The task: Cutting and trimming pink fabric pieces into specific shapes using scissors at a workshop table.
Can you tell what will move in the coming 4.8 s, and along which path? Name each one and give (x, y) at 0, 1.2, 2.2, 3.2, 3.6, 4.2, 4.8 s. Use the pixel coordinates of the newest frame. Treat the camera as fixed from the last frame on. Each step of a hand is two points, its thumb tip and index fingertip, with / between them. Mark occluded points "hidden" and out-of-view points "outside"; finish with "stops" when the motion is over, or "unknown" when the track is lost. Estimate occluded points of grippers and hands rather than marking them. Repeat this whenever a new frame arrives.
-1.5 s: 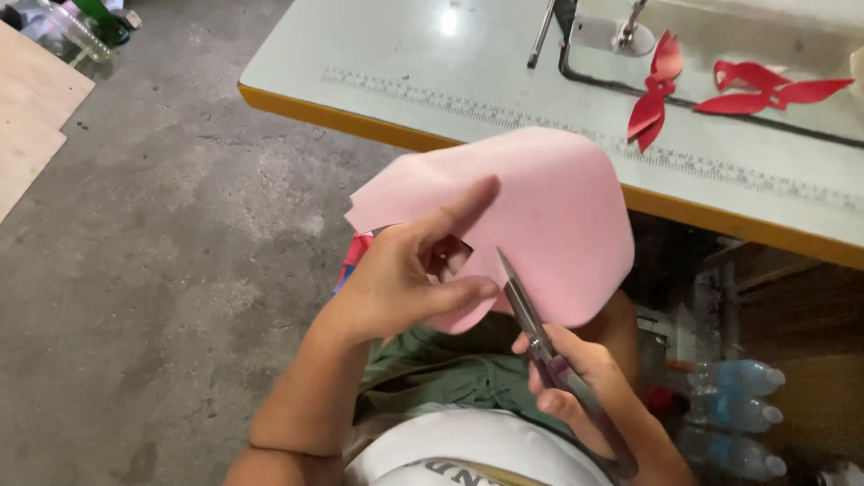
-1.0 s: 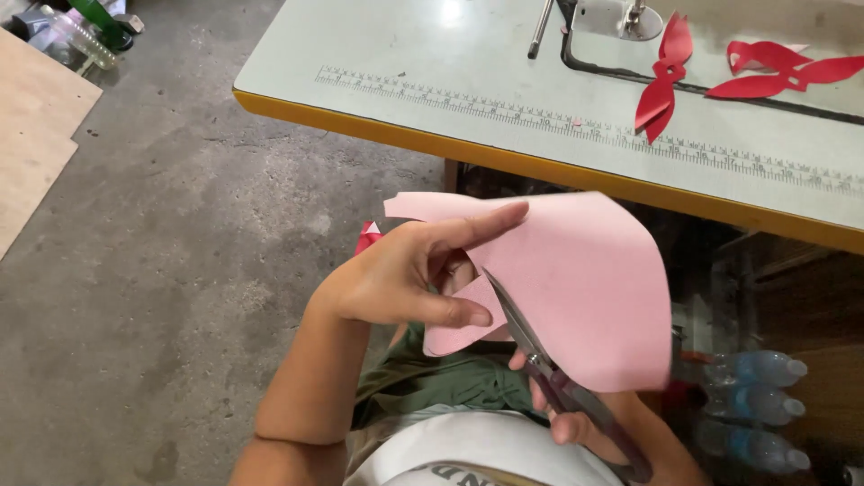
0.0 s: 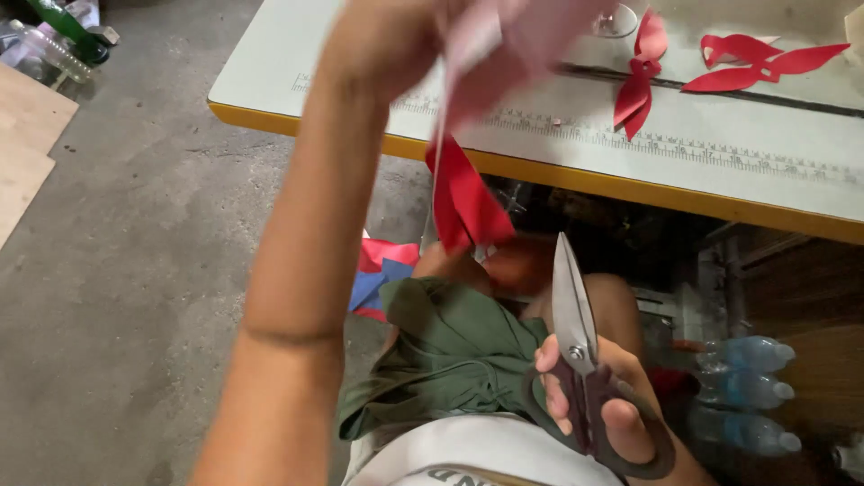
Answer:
scissors with maroon handles: (581, 358) (705, 288) (550, 343) (545, 346) (543, 350) stops
large pink fabric sheet: (513, 47) (412, 31) stops
narrow pink fabric cutout with red back: (463, 196) (615, 290) (504, 252) (504, 246) (508, 252) (514, 253) (519, 259)
left hand: (453, 48)/(442, 24) (592, 335)/(602, 308) (507, 273)/(503, 225) (486, 299)/(501, 213) (494, 286)/(503, 223) (498, 295)/(513, 225) (498, 295)/(517, 227)
right hand: (618, 401)/(541, 363) (627, 319)/(655, 266) (523, 375)/(524, 335) (537, 399)/(516, 329) (532, 407)/(516, 333) (535, 407)/(524, 335) (531, 400)/(522, 346)

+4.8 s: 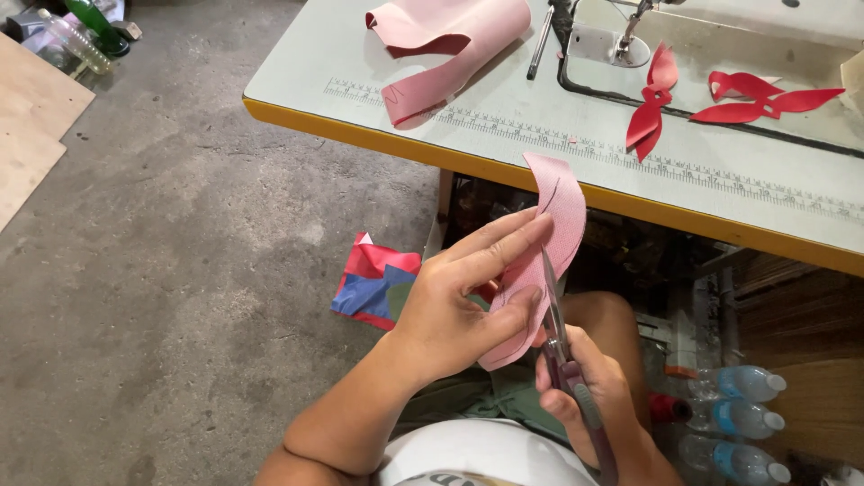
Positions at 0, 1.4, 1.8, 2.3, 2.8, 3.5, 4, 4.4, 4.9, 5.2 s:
scissors with maroon handles: (560, 354) (609, 409) (601, 402) (606, 348) (600, 338) (616, 319) (643, 327) (611, 315) (524, 355) (532, 355)
narrow pink fabric cutout with red back: (544, 257) (595, 286) (584, 281) (578, 292) (576, 287) (539, 259) (536, 288) (534, 371) (470, 223) (488, 234)
left hand: (521, 291)/(545, 225) (591, 298)/(566, 236) (573, 289)/(565, 220) (561, 307)/(576, 235) (551, 321)/(584, 262) (536, 274)/(530, 193) (510, 276)/(516, 178) (526, 373)/(559, 370) (485, 242)/(461, 184) (497, 252)/(477, 196)
right hand: (545, 396)/(533, 347) (607, 407)/(553, 401) (593, 397)/(562, 339) (597, 381)/(561, 311) (598, 362)/(573, 330) (556, 341)/(587, 300) (583, 353)/(609, 312) (568, 342)/(587, 295) (524, 399)/(498, 332) (529, 401)/(508, 330)

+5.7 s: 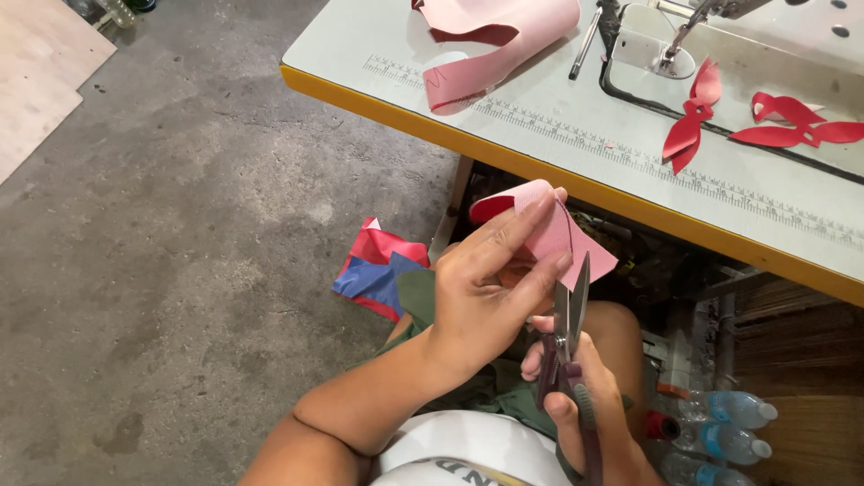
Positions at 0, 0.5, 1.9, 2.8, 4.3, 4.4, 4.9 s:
scissors with maroon handles: (566, 351) (574, 349) (575, 357) (577, 357) (590, 352) (582, 366) (553, 361)
narrow pink fabric cutout with red back: (551, 229) (561, 233) (562, 250) (568, 244) (591, 262) (568, 256) (518, 257)
left hand: (561, 254)/(547, 200) (569, 260)/(556, 196) (529, 307)/(580, 214) (536, 327)/(580, 214) (590, 272)/(588, 207) (568, 259)/(565, 200) (524, 290)/(547, 213)
right hand: (557, 393)/(537, 324) (568, 390)/(548, 341) (578, 401)/(543, 353) (573, 398)/(548, 352) (597, 384)/(554, 345) (593, 388)/(550, 337) (564, 418)/(526, 357)

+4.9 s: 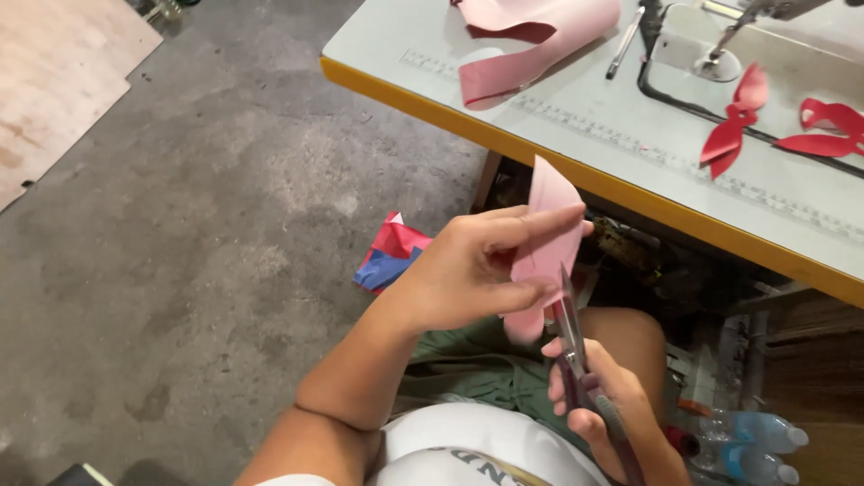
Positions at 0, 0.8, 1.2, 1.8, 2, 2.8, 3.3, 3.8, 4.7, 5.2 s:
scissors with maroon handles: (575, 362) (583, 364) (598, 361) (632, 372) (628, 367) (631, 356) (662, 350) (676, 349) (613, 335) (574, 353)
narrow pink fabric cutout with red back: (548, 254) (562, 255) (593, 248) (648, 272) (639, 269) (625, 293) (612, 334) (573, 299) (584, 282) (554, 209)
left hand: (551, 287)/(580, 211) (556, 298)/(598, 218) (576, 269)/(584, 190) (634, 299)/(625, 216) (624, 298)/(621, 213) (596, 320)/(636, 247) (580, 349)/(651, 274) (562, 300)/(586, 195) (530, 304)/(617, 269) (559, 232)/(550, 173)
right hand: (584, 417)/(547, 356) (580, 408)/(553, 364) (608, 410)/(562, 354) (658, 417)/(597, 342) (641, 407)/(586, 363) (631, 386)/(600, 347) (672, 383)/(625, 331) (608, 366)/(641, 324) (578, 353)/(581, 318) (573, 392)/(543, 339)

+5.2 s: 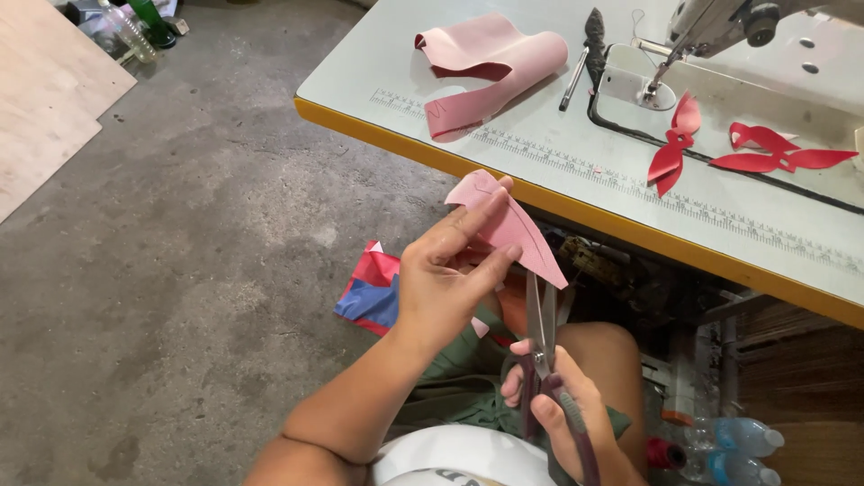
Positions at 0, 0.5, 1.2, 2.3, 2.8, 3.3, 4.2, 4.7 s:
narrow pink fabric cutout with red back: (510, 227) (502, 222) (519, 238) (516, 235) (519, 231) (531, 242) (537, 266) (526, 269)
left hand: (517, 247)/(504, 195) (522, 247)/(499, 192) (532, 272)/(527, 208) (522, 256)/(519, 200) (529, 264)/(512, 196) (542, 284)/(535, 203) (522, 313)/(551, 217) (506, 308)/(540, 228)
right hand: (542, 398)/(515, 351) (542, 403)/(519, 350) (542, 395)/(528, 346) (542, 383)/(524, 361) (551, 385)/(525, 352) (555, 380)/(533, 352) (553, 386)/(531, 353) (540, 391)/(524, 366)

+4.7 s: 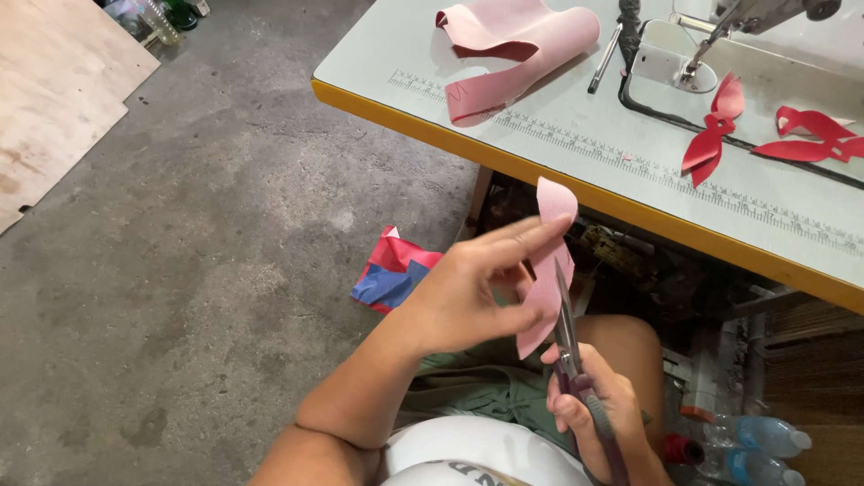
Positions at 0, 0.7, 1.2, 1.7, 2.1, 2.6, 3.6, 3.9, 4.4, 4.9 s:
scissors with maroon handles: (570, 364) (577, 359) (594, 359) (597, 351) (684, 355) (681, 362) (697, 379) (697, 376) (691, 378) (680, 381)
narrow pink fabric cutout with red back: (549, 267) (564, 260) (601, 272) (579, 269) (579, 355) (585, 374) (606, 365) (604, 368) (594, 371) (583, 369)
left hand: (527, 307)/(567, 224) (561, 275)/(566, 223) (596, 290)/(578, 240) (579, 284)/(558, 225) (577, 340)/(598, 309) (574, 361)/(589, 357) (599, 399)/(609, 358) (601, 395)/(601, 362) (594, 383)/(598, 366) (592, 388)/(588, 366)
right hand: (560, 393)/(542, 365) (577, 388)/(550, 353) (605, 394)/(564, 348) (609, 373)/(572, 340) (637, 363)/(650, 332) (612, 366)/(650, 337) (618, 377)/(663, 348) (621, 375)/(662, 343) (613, 377)/(662, 344) (606, 381)/(646, 349)

